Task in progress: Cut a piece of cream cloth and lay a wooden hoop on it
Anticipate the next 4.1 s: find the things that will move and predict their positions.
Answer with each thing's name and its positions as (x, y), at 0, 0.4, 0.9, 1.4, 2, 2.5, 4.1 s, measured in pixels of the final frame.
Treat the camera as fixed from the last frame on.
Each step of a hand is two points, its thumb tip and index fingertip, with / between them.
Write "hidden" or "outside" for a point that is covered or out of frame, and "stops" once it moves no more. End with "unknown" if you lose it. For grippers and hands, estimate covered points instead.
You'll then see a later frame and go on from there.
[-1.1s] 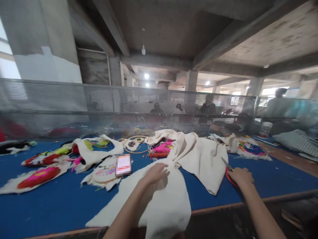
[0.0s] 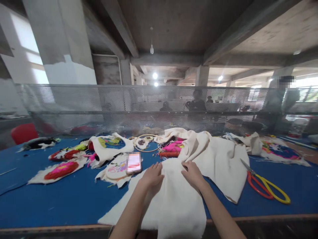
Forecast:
cream cloth: (175, 186) (174, 181) (177, 188) (173, 187) (168, 188) (171, 190) (170, 185)
smartphone: (134, 163) (134, 163) (134, 163) (134, 163) (134, 163) (134, 163) (148, 148)
left hand: (162, 176)/(161, 164) (159, 179)/(162, 168) (162, 182)/(155, 172) (158, 194)/(152, 176) (163, 194)/(157, 175) (163, 178)/(156, 173) (152, 152)/(142, 142)
right hand: (184, 171)/(181, 167) (185, 160)/(184, 159) (188, 164)/(189, 162) (197, 193)/(195, 180) (192, 186)/(192, 173) (186, 177)/(187, 171) (161, 149)/(156, 154)

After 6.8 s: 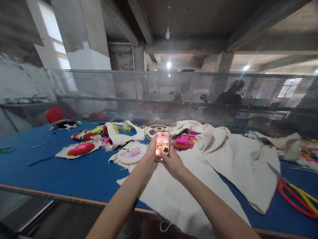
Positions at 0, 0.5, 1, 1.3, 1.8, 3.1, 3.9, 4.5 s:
smartphone: (162, 146) (162, 146) (164, 146) (162, 146) (160, 146) (135, 152) (131, 153) (131, 153)
wooden hoop: (157, 131) (157, 131) (157, 131) (157, 131) (157, 131) (157, 131) (157, 131) (155, 124)
left hand: (160, 134)/(166, 137) (159, 134)/(164, 138) (159, 135)/(167, 137) (158, 135)/(163, 138) (157, 139)/(160, 141) (141, 133)/(140, 132) (177, 171)/(172, 160) (173, 165)/(173, 159)
right hand: (162, 153)/(164, 146) (167, 153)/(165, 146) (167, 148)/(170, 134) (164, 154)/(168, 137) (163, 158)/(163, 143) (180, 167)/(179, 158) (157, 141)/(157, 137) (168, 133)/(167, 134)

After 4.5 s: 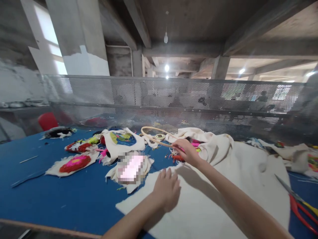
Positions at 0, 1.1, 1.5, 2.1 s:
wooden hoop: (159, 137) (191, 201) stops
left hand: (180, 184)/(178, 175) (164, 183)/(163, 181) (169, 182)/(165, 174) (173, 185)/(168, 177)
right hand: (174, 148)/(172, 149) (209, 188)/(203, 177) (205, 191)/(201, 178) (202, 194)/(203, 178)

